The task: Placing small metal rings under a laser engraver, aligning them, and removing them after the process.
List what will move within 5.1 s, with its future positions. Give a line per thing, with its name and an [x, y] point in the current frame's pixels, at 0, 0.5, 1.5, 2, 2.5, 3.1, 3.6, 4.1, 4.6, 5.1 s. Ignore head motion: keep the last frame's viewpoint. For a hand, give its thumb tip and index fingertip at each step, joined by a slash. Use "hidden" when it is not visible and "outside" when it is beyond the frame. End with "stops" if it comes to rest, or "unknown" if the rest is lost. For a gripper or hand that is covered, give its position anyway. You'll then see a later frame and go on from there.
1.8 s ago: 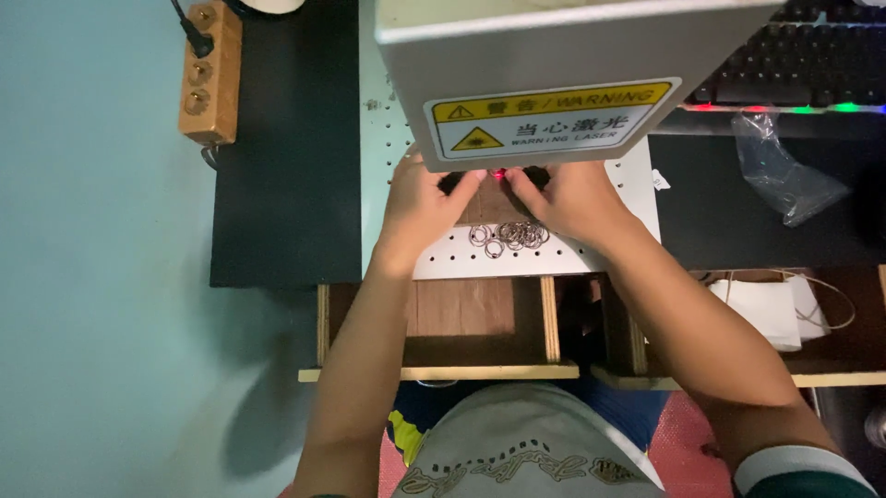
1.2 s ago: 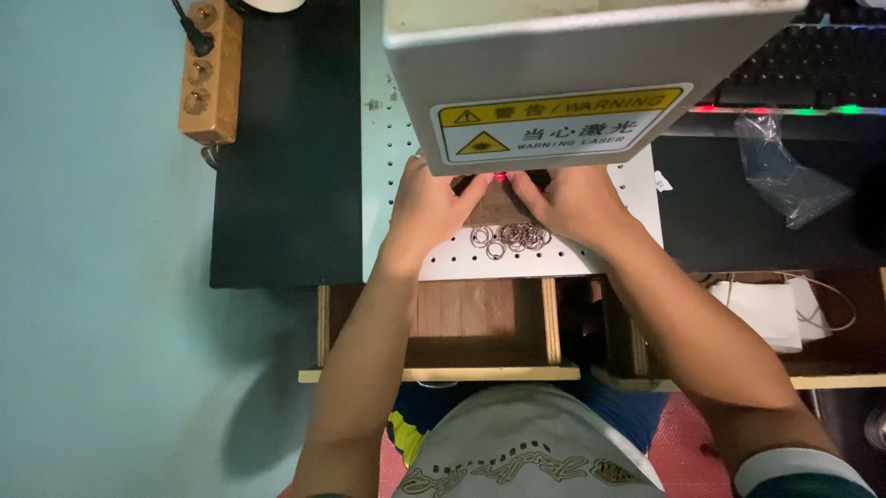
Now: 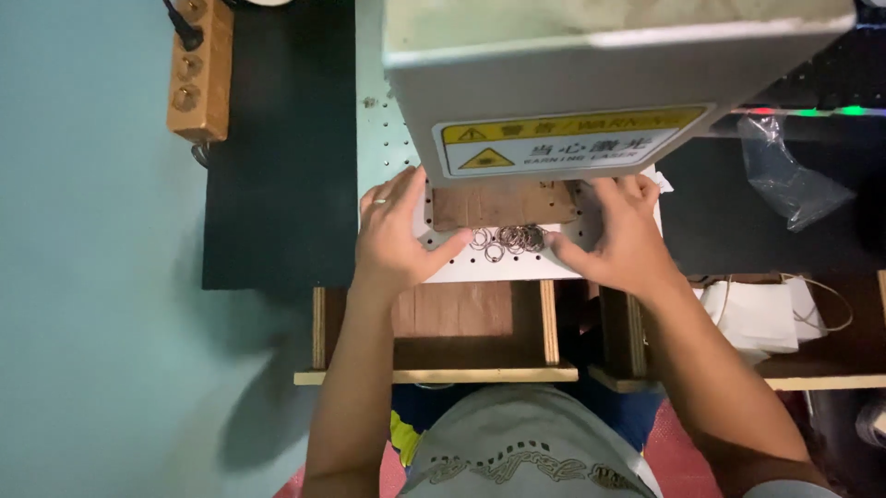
left hand: [465, 237]/[426, 170] [462, 238]/[431, 170] [461, 238]/[429, 165] [462, 236]/[423, 171] [459, 242]/[420, 165] [454, 241]/[411, 162] [454, 244]/[418, 176] [453, 232]/[422, 186] [442, 229]/[415, 197] [447, 227]/[422, 174]
right hand: [564, 248]/[576, 183] [567, 239]/[580, 194] [564, 238]/[579, 188] [567, 241]/[583, 191] [578, 237]/[591, 187] [569, 165]/[554, 150] [526, 169]/[525, 155] [546, 155]/[538, 139] [554, 146]/[544, 143] [557, 146]/[549, 142]

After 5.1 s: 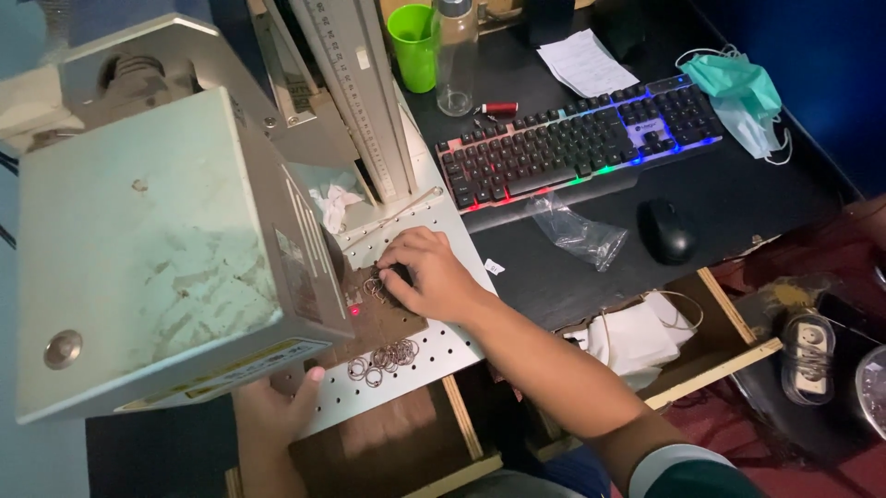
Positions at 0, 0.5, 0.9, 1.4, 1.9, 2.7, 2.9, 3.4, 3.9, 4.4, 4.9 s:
small metal ring: hidden hidden [340, 367] [336, 372] [315, 379] [325, 364] [329, 326] [336, 319] hidden hidden hidden
left hand: [317, 370]/[282, 330] [311, 368]/[280, 358] [335, 380]/[329, 384] [335, 378]/[336, 379] [307, 386]/[312, 382] [319, 365]/[320, 357] [322, 340]/[320, 330] [324, 317]/[322, 316] stops
right hand: [383, 274]/[379, 271] [377, 272]/[376, 270] [375, 272]/[372, 268] [379, 266]/[365, 250] [332, 359]/[325, 345] [325, 365]/[323, 364] [340, 327]/[336, 327] [340, 310]/[340, 304] stops

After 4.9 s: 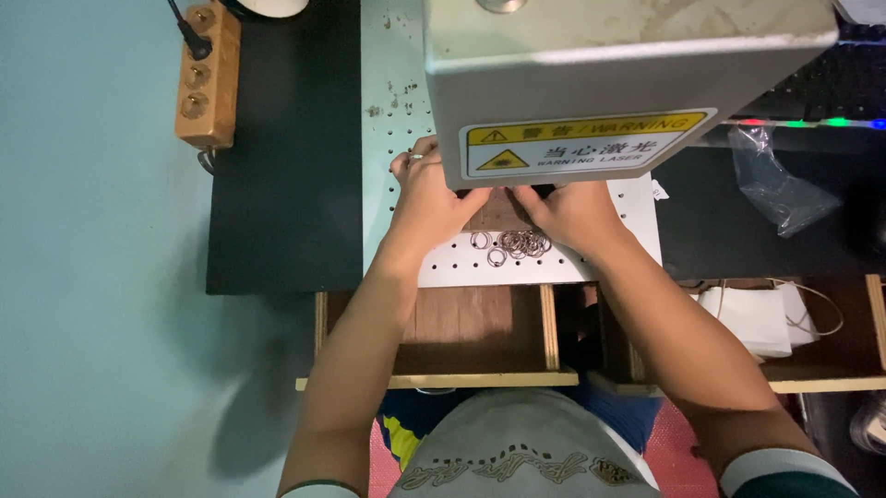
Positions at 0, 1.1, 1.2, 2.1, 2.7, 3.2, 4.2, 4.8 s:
left hand: [493, 172]/[483, 175] [461, 227]/[425, 158] [457, 242]/[420, 167] [458, 238]/[430, 177] stops
right hand: [513, 173]/[521, 168] [554, 238]/[576, 164] [555, 250]/[570, 165] [565, 240]/[577, 179] [561, 241]/[573, 175] [565, 242]/[577, 181] stops

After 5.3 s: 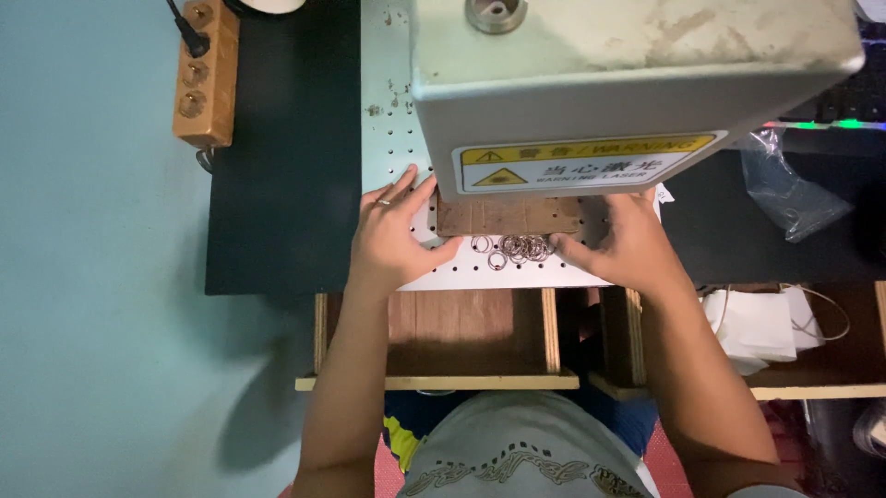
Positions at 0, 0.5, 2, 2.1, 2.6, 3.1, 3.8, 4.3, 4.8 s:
small metal ring: [482, 243] [482, 243] [482, 243] [482, 243] [482, 243] [479, 244] [503, 207] stops
left hand: [456, 244]/[431, 180] [459, 247]/[431, 176] [452, 243]/[419, 169] [449, 238]/[416, 167] [475, 244]/[464, 257] [478, 246]/[472, 251] [492, 206]/[498, 196] [499, 201]/[504, 191] [501, 204]/[507, 194]
right hand: [568, 246]/[577, 184] [579, 243]/[582, 178] [533, 174]/[525, 159] [530, 173]/[523, 159] [552, 159]/[548, 151] [562, 167]/[558, 162] [506, 212]/[504, 205] [513, 209]/[511, 202] [505, 209]/[513, 205]

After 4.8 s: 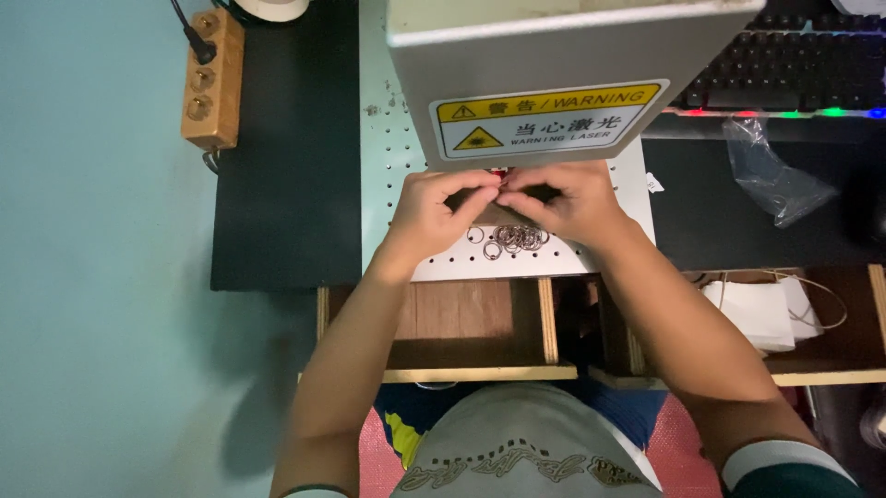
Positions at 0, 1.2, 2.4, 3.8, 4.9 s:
left hand: [495, 189]/[500, 179] [488, 167]/[477, 176] [490, 167]/[478, 175] [457, 237]/[427, 168] [459, 239]/[428, 167]
right hand: [499, 194]/[506, 190] [500, 163]/[513, 163] [499, 163]/[514, 165] [568, 234]/[579, 168] [565, 235]/[575, 167]

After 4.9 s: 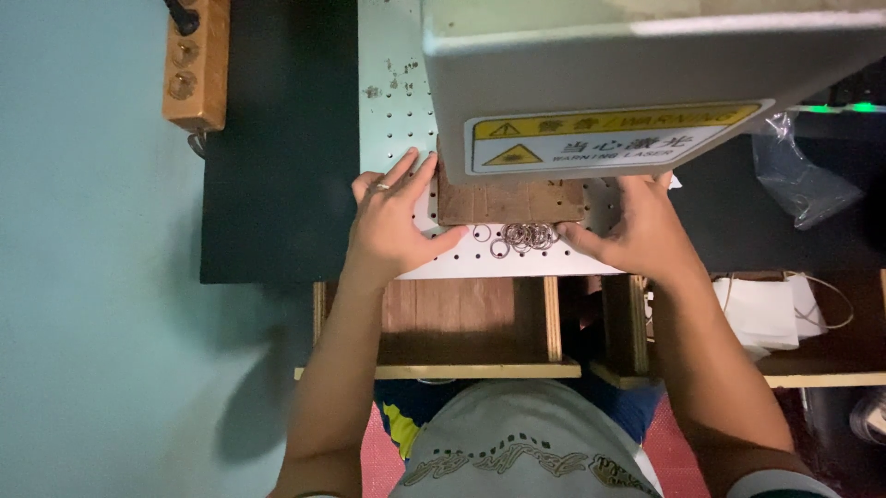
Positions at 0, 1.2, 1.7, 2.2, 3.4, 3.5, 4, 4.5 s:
small metal ring: hidden [505, 169] [505, 169] [528, 224] [613, 428] [610, 415] hidden hidden
small metal ring: [480, 232] [480, 232] [480, 232] [480, 232] [480, 232] [480, 232] [480, 232] [488, 250]
left hand: [463, 236]/[432, 158] [461, 238]/[426, 156] [462, 243]/[416, 150] [498, 266]/[471, 238] [594, 415]/[597, 395] [594, 404]/[593, 380] [475, 231]/[471, 227] [481, 254]/[481, 257]
right hand: [575, 233]/[589, 161] [590, 228]/[607, 151] [550, 171]/[541, 151] [528, 229]/[521, 228] [633, 415]/[774, 410] [627, 405]/[744, 393] [559, 144]/[567, 121] [566, 160]/[569, 147]

